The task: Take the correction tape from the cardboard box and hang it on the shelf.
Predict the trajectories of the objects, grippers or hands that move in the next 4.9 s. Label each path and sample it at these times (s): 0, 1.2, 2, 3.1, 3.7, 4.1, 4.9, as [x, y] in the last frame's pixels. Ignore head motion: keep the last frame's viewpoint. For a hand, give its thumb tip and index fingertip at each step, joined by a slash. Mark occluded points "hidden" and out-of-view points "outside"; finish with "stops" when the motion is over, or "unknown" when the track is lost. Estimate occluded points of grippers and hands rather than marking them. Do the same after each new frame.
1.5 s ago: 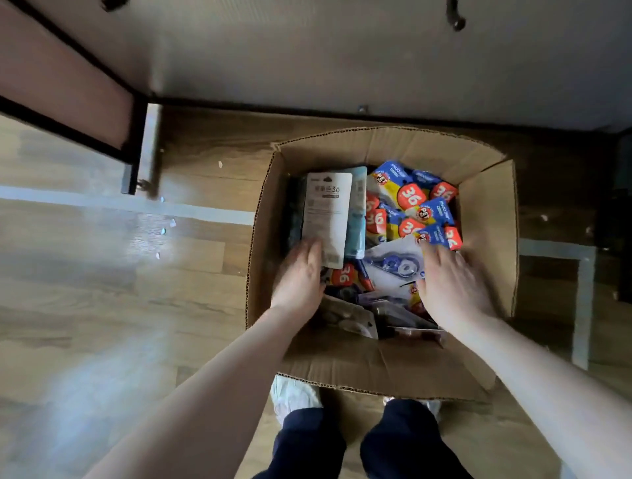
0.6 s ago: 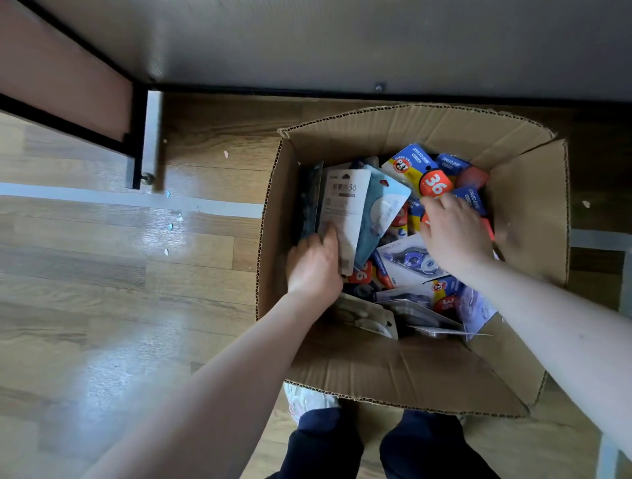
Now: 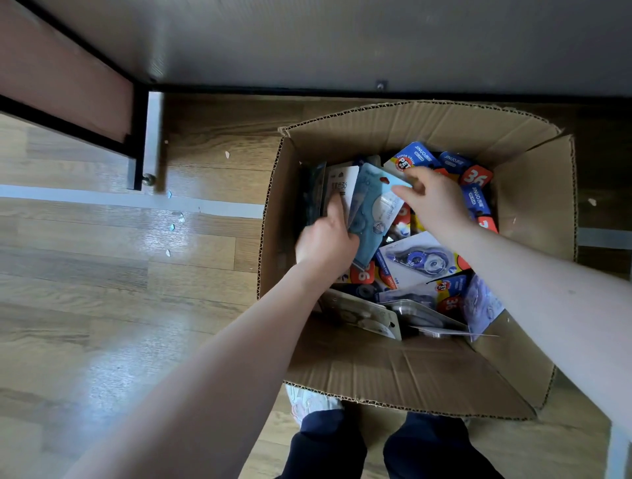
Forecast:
light blue correction tape pack: [374, 213] [422, 225] hidden hidden hidden hidden hidden
purple correction tape pack: [339, 193] [304, 245] [371, 223] hidden hidden hidden hidden
left hand: [347, 228]/[334, 188] [313, 192]/[324, 190] [328, 133]/[334, 140] unknown
right hand: [395, 183]/[401, 172] [454, 204]/[445, 189] outside unknown

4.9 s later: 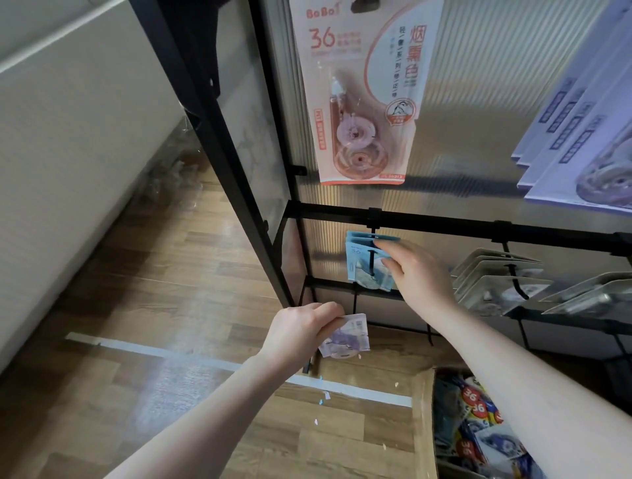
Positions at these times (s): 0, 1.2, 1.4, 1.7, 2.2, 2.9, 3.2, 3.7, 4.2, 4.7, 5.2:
light blue correction tape pack: [371, 267] [355, 263] stops
purple correction tape pack: [345, 337] outside outside hidden hidden hidden hidden hidden outside outside outside
left hand: [342, 318]/[334, 320] outside unknown
right hand: [384, 257]/[379, 239] outside unknown

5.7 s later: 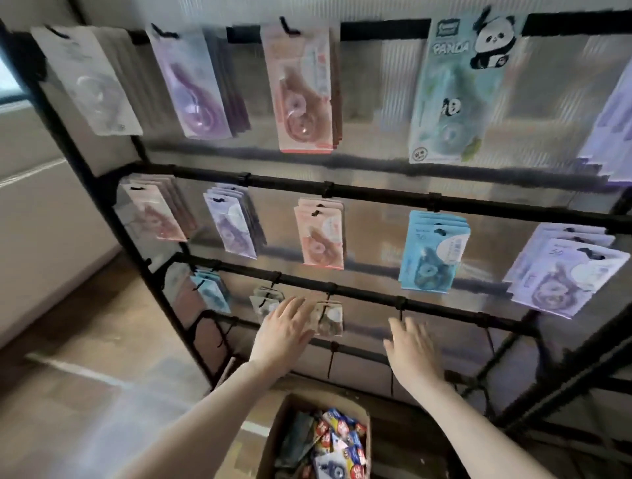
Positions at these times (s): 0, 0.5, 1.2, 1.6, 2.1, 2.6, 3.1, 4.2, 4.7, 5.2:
light blue correction tape pack: [295, 439] [295, 439] [295, 439] [295, 444] [293, 443] [295, 433] [298, 431] [298, 425] [298, 427] [293, 430]
left hand: [311, 345]/[311, 311] [263, 388]/[264, 366] [296, 441]/[306, 421] [302, 422]/[311, 413] [300, 424]/[303, 423] [299, 418]/[297, 414] [299, 416]/[298, 413] [298, 411]/[299, 407] [296, 414]/[296, 410] [292, 416]/[290, 416]
right hand: [386, 332]/[390, 311] [338, 402]/[347, 385] outside/[350, 472] outside/[347, 476] outside/[347, 466] [353, 476]/[355, 461] [340, 474]/[339, 460] outside [336, 471]/[337, 473] [336, 478]/outside

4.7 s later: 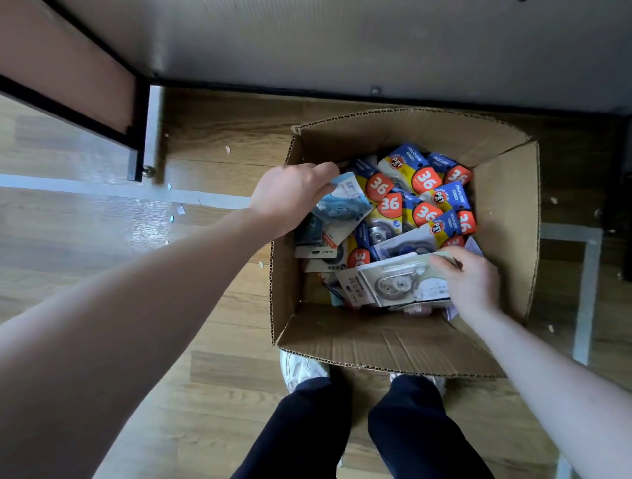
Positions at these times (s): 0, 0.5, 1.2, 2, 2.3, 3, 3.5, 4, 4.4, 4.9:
light blue correction tape pack: [341, 201] [332, 209] [428, 193] hidden hidden hidden hidden hidden hidden hidden
grey-green correction tape pack: [405, 281] [417, 284] outside hidden hidden hidden hidden hidden hidden hidden
left hand: [333, 175]/[329, 166] [327, 184]/[319, 181] [433, 99]/[403, 109] unknown
right hand: [431, 256]/[430, 259] [440, 273]/[452, 278] outside unknown

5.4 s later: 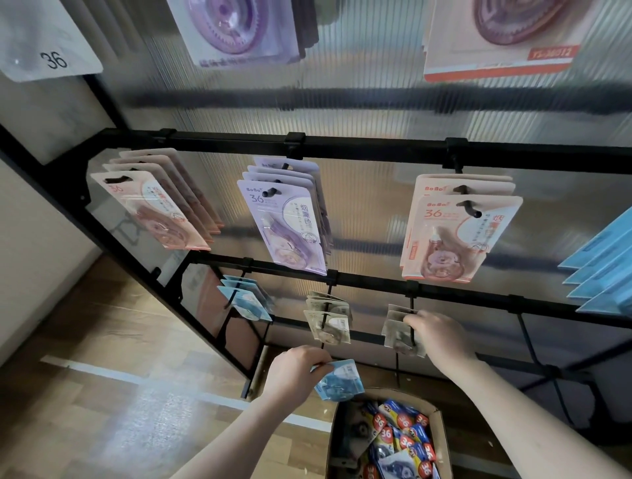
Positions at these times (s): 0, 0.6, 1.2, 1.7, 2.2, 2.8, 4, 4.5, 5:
light blue correction tape pack: [339, 380] [307, 363] [238, 326] [248, 325] [245, 315] [248, 307] stops
left hand: [333, 358]/[332, 356] [292, 343]/[296, 337] [218, 308]/[222, 305] [222, 306]/[231, 302] [215, 311]/[232, 296] [225, 301]/[235, 291] [377, 443]/[363, 417] [363, 468]/[359, 440] [364, 428]/[361, 408]
right hand: [412, 329]/[401, 312] [380, 345]/[375, 328] [298, 328]/[295, 313] [299, 325]/[297, 313] [305, 326]/[303, 311] [325, 330]/[327, 309] outside/[487, 447] outside/[430, 470] [407, 470]/[412, 454]

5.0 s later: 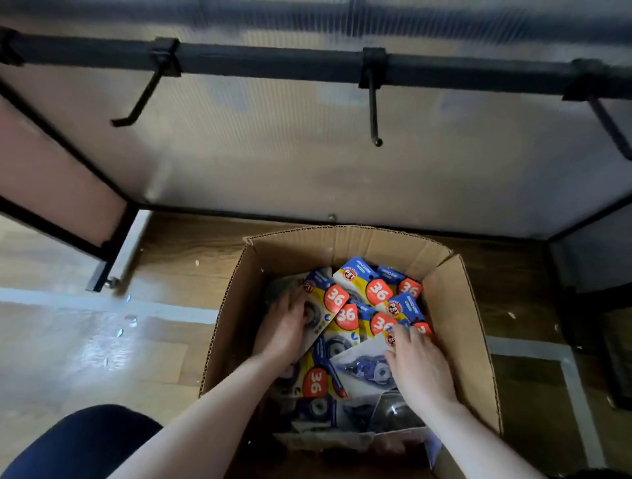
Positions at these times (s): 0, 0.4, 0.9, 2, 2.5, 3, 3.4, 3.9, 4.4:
light blue correction tape pack: hidden hidden [272, 346] [284, 348] [280, 350] [281, 350] [289, 320] [297, 270] [394, 205]
navy and white correction tape pack: [370, 363] [363, 369] [370, 375] [401, 326] [395, 317] [413, 299] hidden hidden hidden
navy and white correction tape pack: [362, 281] [362, 281] [362, 281] [362, 281] [362, 281] [362, 281] [356, 285] [433, 247] [601, 220]
left hand: [305, 310]/[301, 280] [283, 311]/[296, 285] [282, 330]/[286, 294] [303, 305]/[304, 301] [296, 307]/[297, 300] [297, 307]/[297, 299] [295, 288]/[296, 282] [308, 221]/[306, 215] [426, 100]/[413, 104]
right hand: [384, 369]/[393, 343] [382, 383]/[361, 352] [357, 377]/[355, 362] [400, 293]/[394, 295] [417, 282]/[387, 245] [377, 345]/[362, 337] [375, 268]/[358, 259] [464, 197]/[471, 205] outside

